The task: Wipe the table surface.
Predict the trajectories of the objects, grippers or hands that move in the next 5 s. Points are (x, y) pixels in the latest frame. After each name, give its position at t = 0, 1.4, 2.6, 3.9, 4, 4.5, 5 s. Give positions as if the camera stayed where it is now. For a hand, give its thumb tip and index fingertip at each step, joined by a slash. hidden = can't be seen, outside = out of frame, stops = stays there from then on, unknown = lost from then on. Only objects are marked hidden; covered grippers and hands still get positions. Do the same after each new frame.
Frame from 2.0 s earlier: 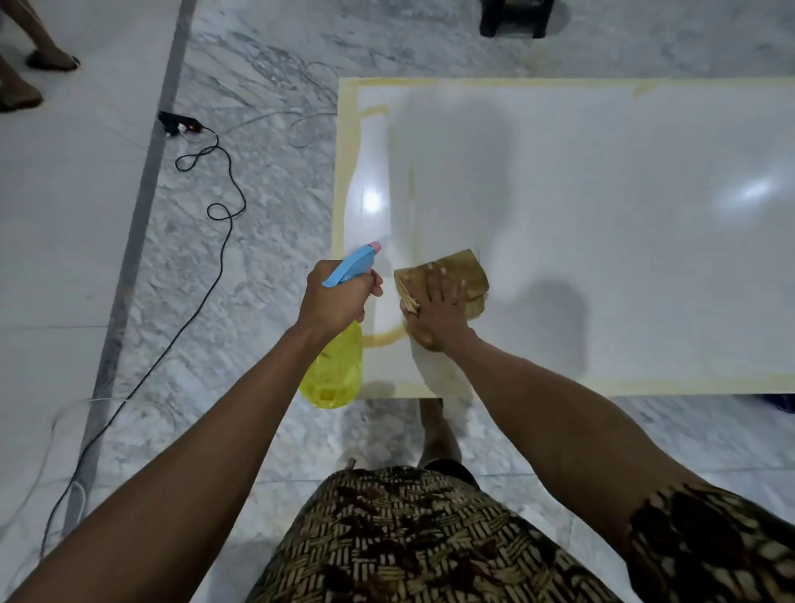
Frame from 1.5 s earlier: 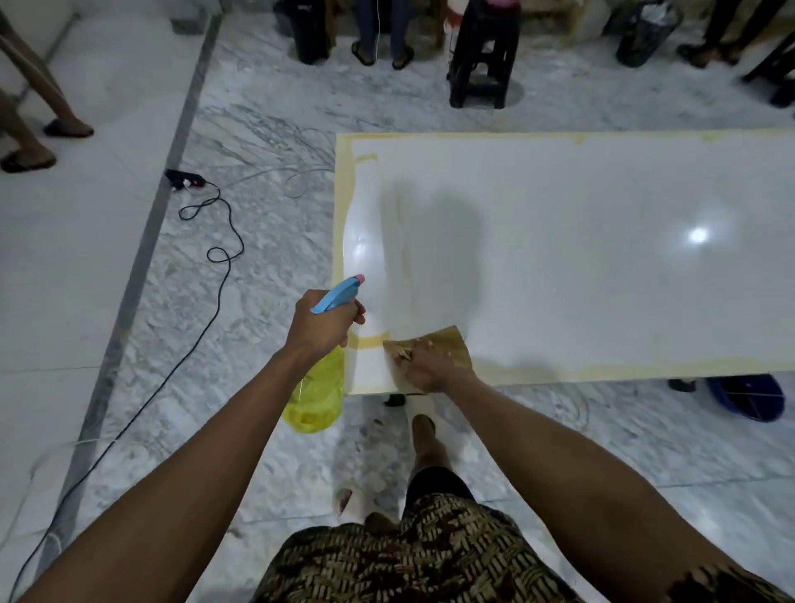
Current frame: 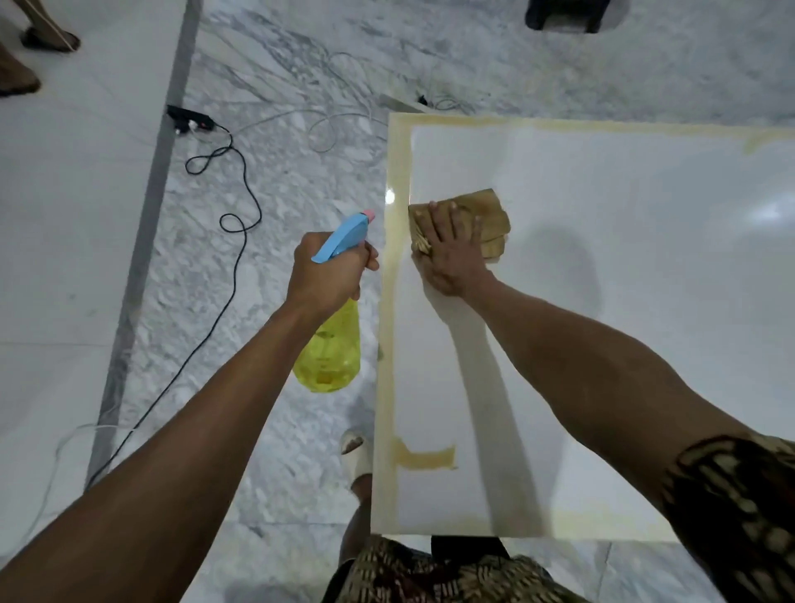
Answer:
yellow spray bottle with blue trigger head: (332, 336) outside (174, 482) (232, 248) (245, 228) (258, 233) (266, 250)
tan folded cloth: (460, 225) (458, 518) (355, 355) (408, 168) (436, 127) (408, 124) (411, 123)
left hand: (353, 251)/(375, 214) (386, 515)/(417, 508) (259, 344)/(265, 379) (287, 124)/(294, 179) (297, 105)/(306, 158) (300, 132)/(310, 183) (313, 152)/(319, 205)
right hand: (418, 254)/(424, 225) (417, 527)/(416, 491) (450, 347)/(368, 316) (425, 104)/(417, 148) (438, 64)/(442, 106) (360, 151)/(386, 112) (386, 134)/(388, 122)

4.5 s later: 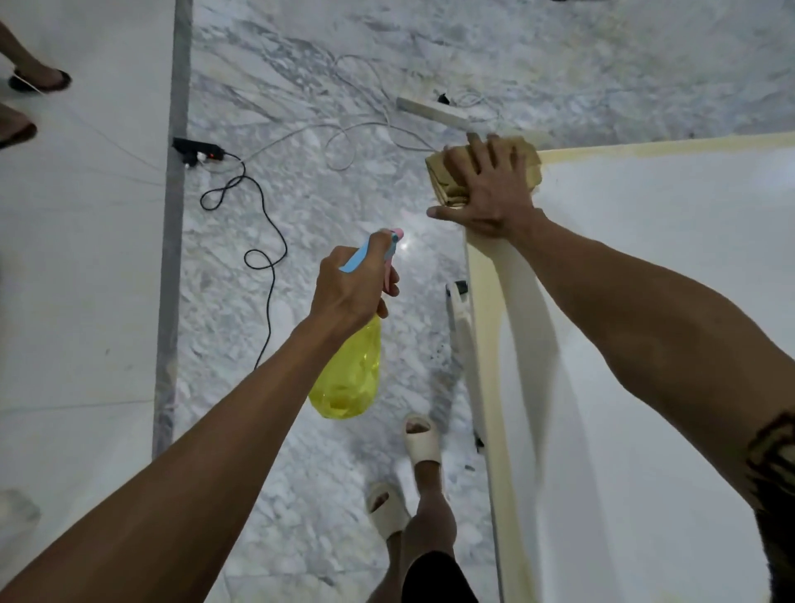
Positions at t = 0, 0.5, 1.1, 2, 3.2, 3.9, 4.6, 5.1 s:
yellow spray bottle with blue trigger head: (352, 357) (361, 372) (352, 409) outside outside outside (357, 357) (344, 344)
tan folded cloth: (484, 172) (487, 170) (493, 196) (523, 488) outside (440, 432) (521, 226) (498, 169)
left hand: (391, 230)/(400, 280) (407, 251)/(407, 298) (404, 283)/(404, 327) outside outside (343, 531)/(337, 562) (424, 215)/(415, 270) (382, 218)/(387, 274)
right hand: (432, 212)/(452, 157) (460, 187)/(454, 167) (475, 230)/(469, 214) (486, 535)/(489, 486) outside (535, 432)/(456, 390) (553, 178)/(543, 193) (466, 171)/(482, 146)

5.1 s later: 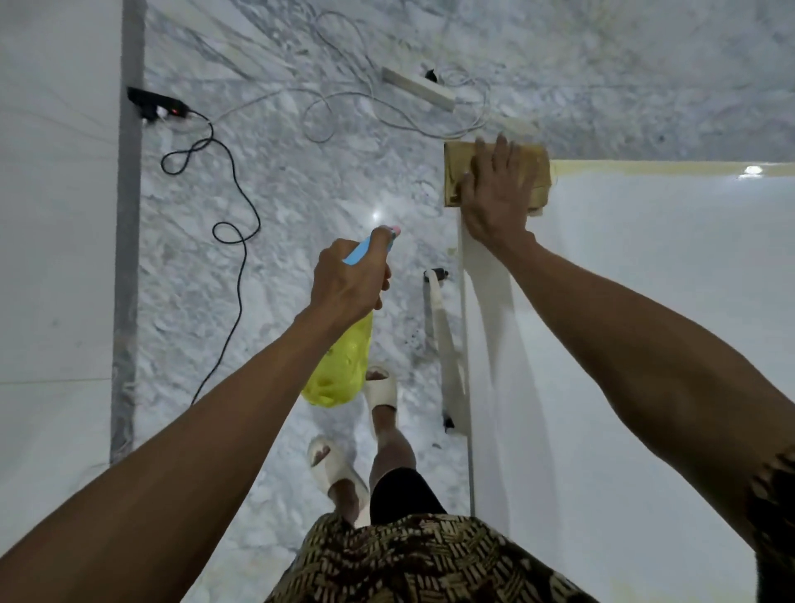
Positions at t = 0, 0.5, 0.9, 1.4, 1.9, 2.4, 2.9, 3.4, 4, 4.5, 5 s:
yellow spray bottle with blue trigger head: (344, 349) (342, 370) (330, 387) (321, 401) (316, 429) (299, 523) outside outside outside outside outside
tan folded cloth: (497, 174) (497, 174) (497, 177) (496, 184) (492, 234) (497, 338) (504, 440) (507, 545) outside outside (592, 569)
left hand: (386, 225)/(387, 280) (378, 257)/(377, 307) (364, 275)/(365, 324) (358, 285)/(359, 335) (360, 308)/(361, 358) (354, 409)/(356, 445) (387, 510)/(376, 542) outside outside outside outside
right hand: (466, 175)/(482, 148) (449, 171)/(483, 138) (452, 186)/(484, 146) (460, 203)/(472, 168) (459, 265)/(466, 227) (465, 371)/(477, 329) (470, 471)/(482, 427) (471, 577)/(482, 531) outside outside (645, 596)/(577, 538)

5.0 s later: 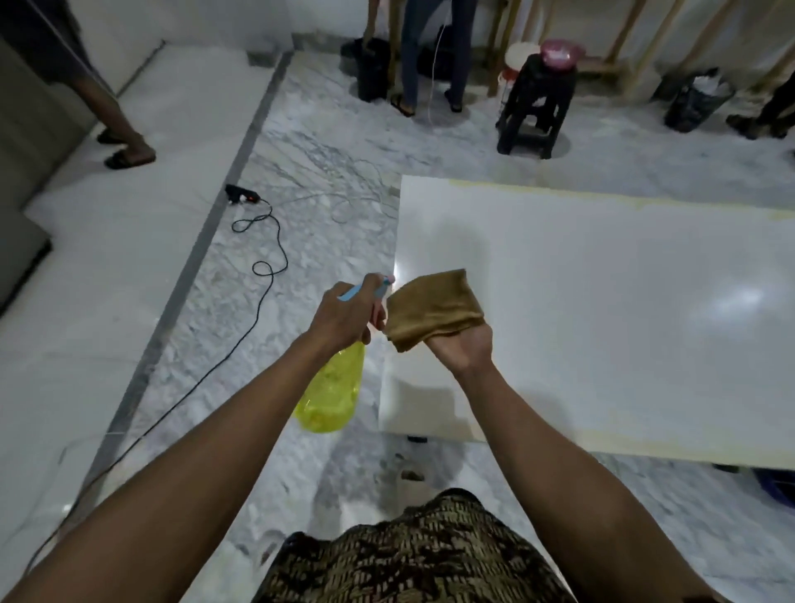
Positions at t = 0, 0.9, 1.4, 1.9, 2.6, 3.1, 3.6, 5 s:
yellow spray bottle with blue trigger head: (335, 375) (473, 592) outside (571, 579) (565, 581) (543, 585) (556, 575) (774, 600)
tan folded cloth: (432, 308) (464, 407) (502, 440) (509, 428) (403, 396) (394, 406) (409, 406) (601, 417)
left hand: (379, 275)/(398, 298) (444, 445)/(458, 485) (482, 481)/(506, 510) (491, 467)/(513, 482) (459, 505)/(491, 506) (440, 520)/(477, 522) (457, 510)/(489, 509) (686, 518)/(698, 525)
right hand: (453, 305)/(429, 302) (473, 384)/(437, 404) (500, 410)/(467, 445) (495, 398)/(486, 442) (400, 409)/(377, 395) (379, 443)/(354, 408) (400, 442)/(375, 403) (608, 455)/(575, 417)

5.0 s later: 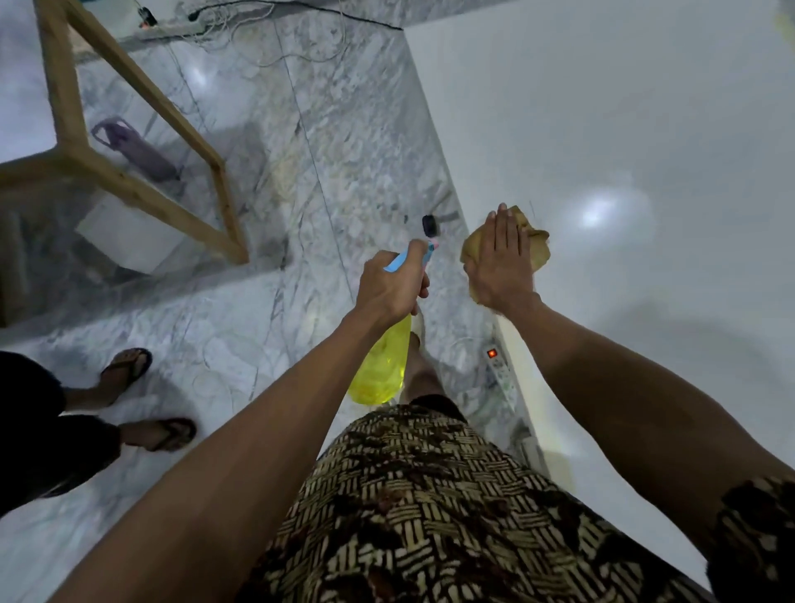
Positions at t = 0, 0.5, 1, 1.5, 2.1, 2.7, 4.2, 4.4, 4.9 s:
yellow spray bottle with blue trigger head: (384, 351) (440, 463) (499, 602) outside outside outside outside (462, 497) (362, 178)
tan folded cloth: (507, 245) (541, 349) (586, 474) outside outside outside (634, 551) (576, 399) outside
left hand: (425, 241)/(426, 288) (497, 360)/(489, 396) (560, 496)/(567, 534) outside outside outside (651, 602)/(594, 566) (559, 372)/(534, 393) (386, 28)/(391, 96)
right hand: (468, 256)/(496, 222) (501, 363)/(530, 325) (544, 488)/(572, 446) outside/(624, 586) outside outside (709, 534)/(620, 521) (645, 367)/(559, 360) outside

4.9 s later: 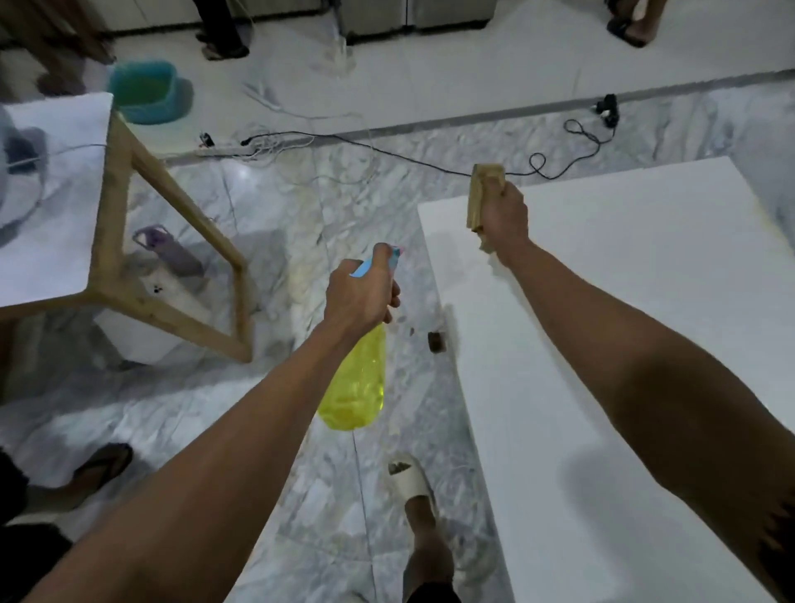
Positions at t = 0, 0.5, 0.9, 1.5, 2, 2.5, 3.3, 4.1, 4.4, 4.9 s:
yellow spray bottle with blue trigger head: (356, 367) (345, 343) (347, 360) (362, 483) outside outside outside outside outside hidden
tan folded cloth: (484, 199) (436, 208) (437, 212) (462, 310) (510, 472) (532, 558) outside outside outside outside
left hand: (390, 246)/(392, 289) (369, 252)/(377, 283) (375, 262)/(383, 287) (400, 370)/(405, 408) outside outside outside outside outside unknown
right hand: (488, 173)/(478, 196) (413, 214)/(426, 194) (420, 222)/(428, 206) (440, 334)/(449, 314) (482, 500)/(492, 464) outside/(518, 564) outside outside outside outside

